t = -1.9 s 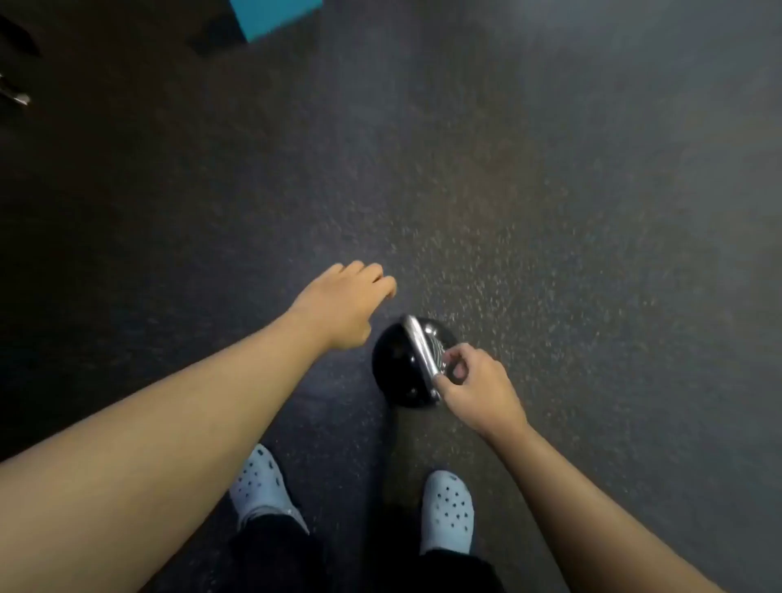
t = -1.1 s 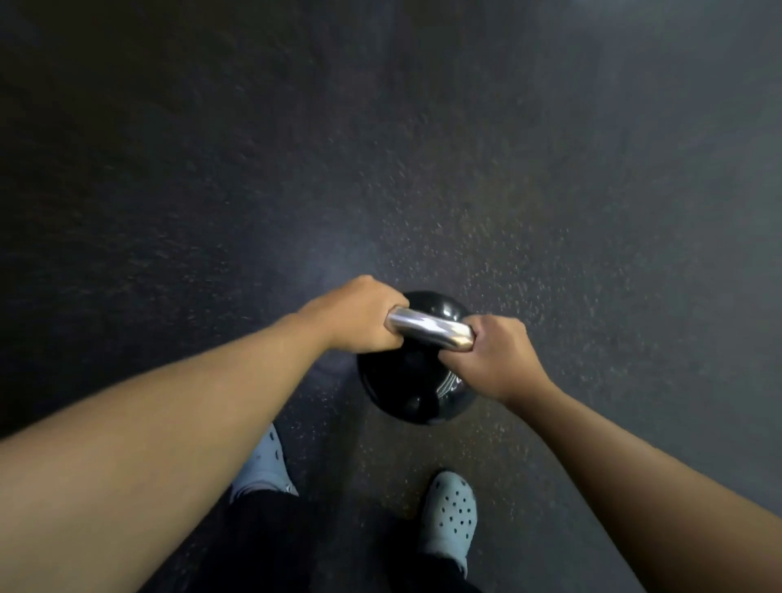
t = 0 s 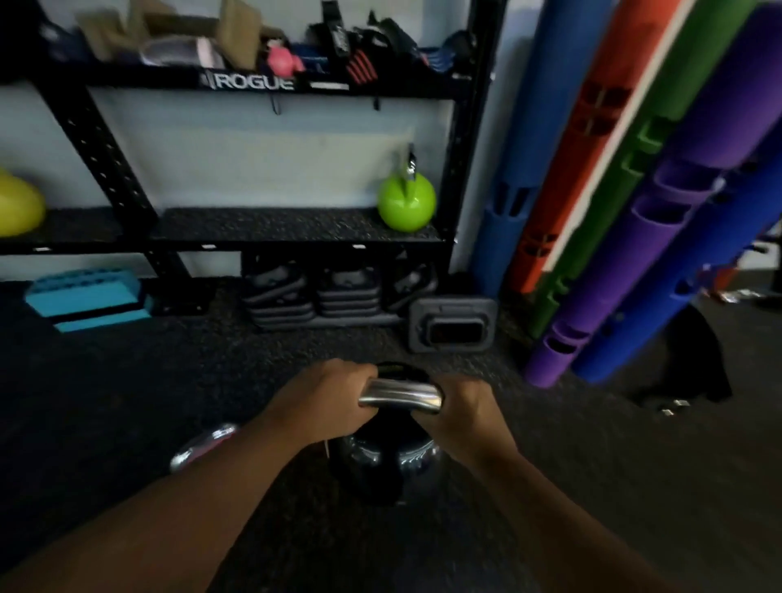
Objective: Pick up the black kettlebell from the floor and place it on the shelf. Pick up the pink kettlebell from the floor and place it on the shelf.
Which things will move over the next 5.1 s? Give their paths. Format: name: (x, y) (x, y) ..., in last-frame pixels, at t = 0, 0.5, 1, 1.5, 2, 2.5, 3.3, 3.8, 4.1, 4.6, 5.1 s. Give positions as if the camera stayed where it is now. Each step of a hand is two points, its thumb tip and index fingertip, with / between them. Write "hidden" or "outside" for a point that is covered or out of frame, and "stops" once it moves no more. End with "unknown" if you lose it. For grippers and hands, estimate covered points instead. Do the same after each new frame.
black kettlebell: (391, 440) (325, 257) (335, 208) (340, 199) stops
pink kettlebell: (208, 450) (208, 450) (208, 450) (208, 450) (208, 450) (208, 450) (208, 450) (208, 450) (217, 453) (202, 395) (194, 232)
left hand: (367, 390)/(360, 388) (309, 221)/(305, 214) (319, 178)/(317, 169) (325, 168)/(325, 160) (327, 168)/(325, 160) (329, 169)/(327, 158) (169, 296)/(173, 285) (164, 458)/(170, 440) (199, 461)/(195, 459) (180, 376)/(179, 377) (183, 215)/(184, 217)
right hand: (409, 396)/(415, 386) (336, 226)/(338, 216) (345, 178)/(349, 171) (349, 170)/(352, 168) (350, 170)/(353, 164) (347, 167)/(348, 156) (200, 266)/(192, 260) (207, 426)/(203, 422) (218, 444)/(223, 436) (196, 366)/(204, 363) (204, 215)/(211, 216)

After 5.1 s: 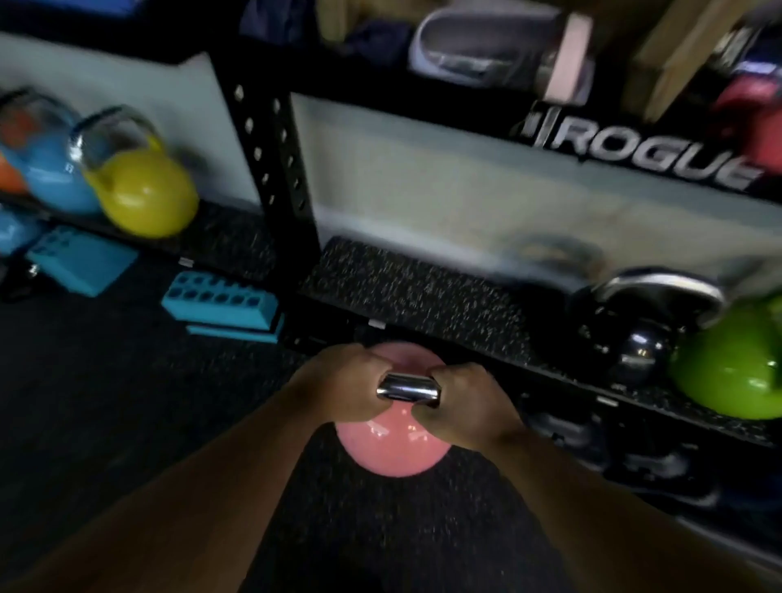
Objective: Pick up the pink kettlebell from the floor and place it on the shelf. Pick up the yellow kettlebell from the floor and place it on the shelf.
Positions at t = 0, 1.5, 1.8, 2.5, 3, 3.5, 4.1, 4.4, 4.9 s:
pink kettlebell: (395, 413) (464, 277) (462, 275) stops
left hand: (387, 393)/(385, 384) (461, 217)/(459, 199) (461, 220)/(462, 197) (157, 372)/(163, 339) outside unknown
right hand: (425, 405)/(435, 405) (495, 226)/(510, 213) (490, 231)/(502, 214) (190, 328)/(181, 297) outside unknown

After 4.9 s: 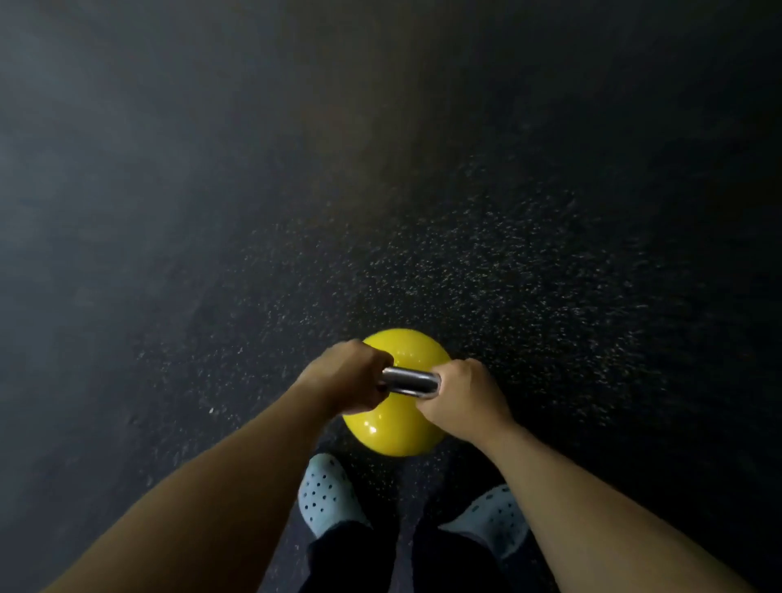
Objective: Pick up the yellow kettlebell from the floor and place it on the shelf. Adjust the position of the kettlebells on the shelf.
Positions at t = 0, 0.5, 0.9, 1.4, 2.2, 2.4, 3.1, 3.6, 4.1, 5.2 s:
yellow kettlebell: (400, 393) outside outside outside outside outside outside outside outside hidden
left hand: (394, 381)/(399, 376) outside outside outside unknown
right hand: (431, 402)/(451, 402) outside outside unknown

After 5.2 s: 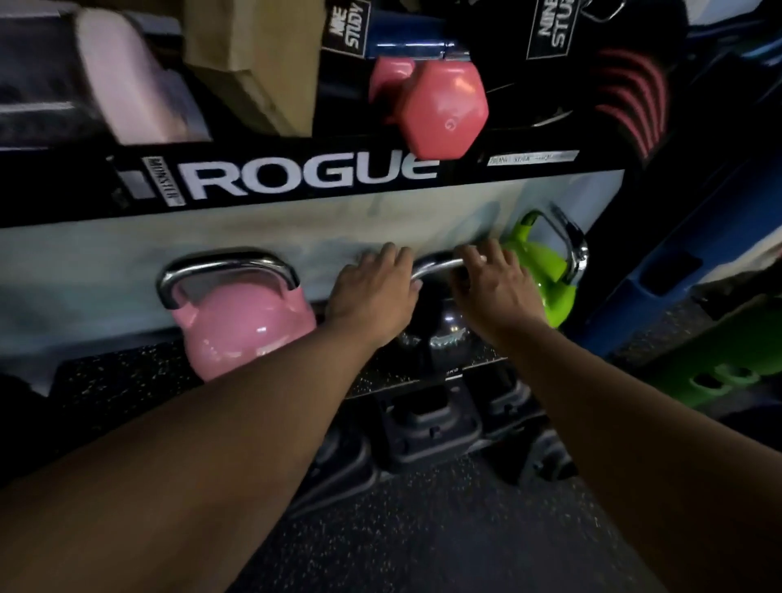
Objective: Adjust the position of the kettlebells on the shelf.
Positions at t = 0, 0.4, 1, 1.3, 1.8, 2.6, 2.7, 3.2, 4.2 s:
black kettlebell: (434, 320) (439, 327) (436, 325) (427, 325) (424, 319) (426, 314) (426, 313) (427, 314) (396, 305)
left hand: (420, 272)/(407, 254) (450, 261)/(432, 248) (441, 240)/(411, 218) (432, 225)/(392, 222) (428, 224)/(407, 217) (423, 226)/(413, 215) (424, 226)/(413, 215) (424, 255)/(409, 245) (191, 265)/(152, 281)
right hand: (452, 270)/(461, 250) (458, 262)/(461, 246) (460, 269)/(464, 257) (458, 271)/(455, 262) (464, 270)/(446, 255) (462, 268)/(449, 252) (461, 268)/(448, 252) (461, 280)/(446, 277) (216, 266)/(251, 248)

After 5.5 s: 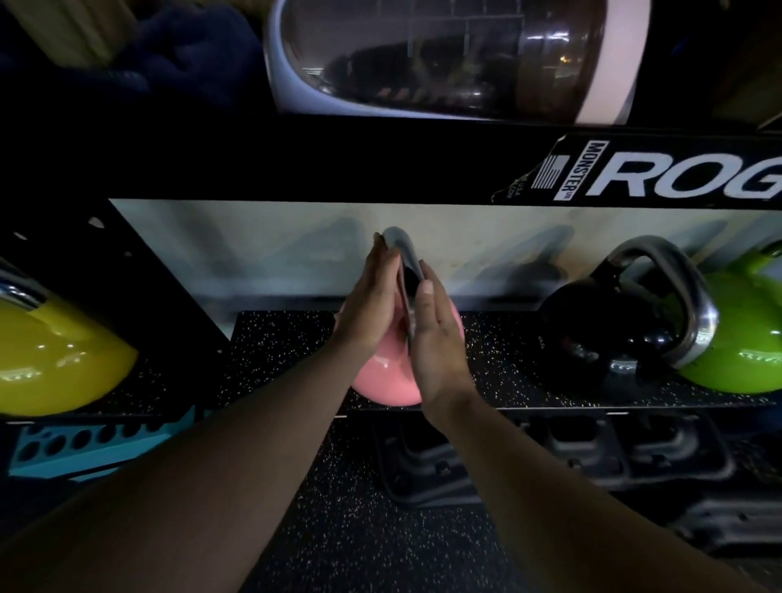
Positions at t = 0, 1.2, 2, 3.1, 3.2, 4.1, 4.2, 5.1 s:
pink kettlebell: (398, 342) (388, 338) stops
left hand: (393, 248)/(388, 232) (384, 239)/(386, 223) (300, 338)/(302, 314) outside outside outside outside outside
right hand: (428, 280)/(421, 260) (398, 284)/(400, 261) (396, 281)/(408, 276) outside outside outside outside outside

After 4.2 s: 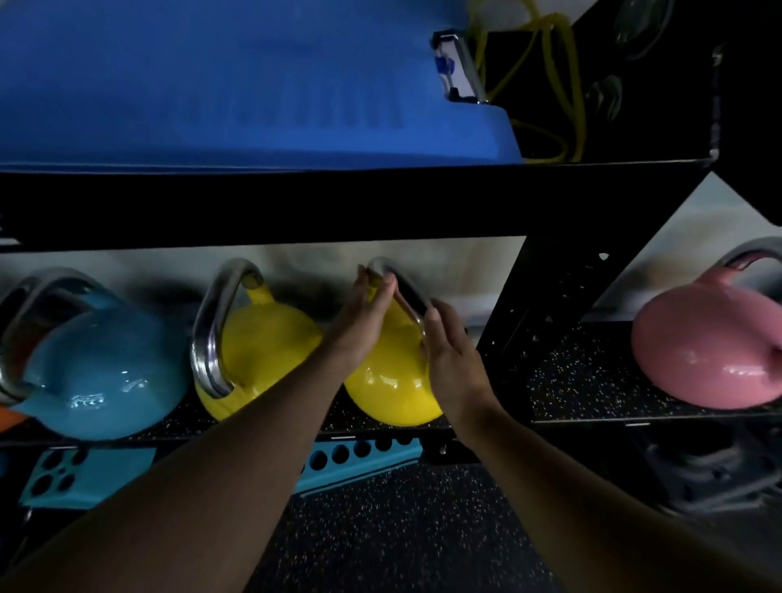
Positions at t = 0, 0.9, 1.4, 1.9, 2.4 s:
left hand: (390, 274)/(375, 262) (394, 263)/(389, 250) (391, 264)/(389, 249) (388, 268)/(386, 249) (393, 271)/(383, 254)
right hand: (429, 308)/(414, 298) (413, 312)/(418, 286) stops

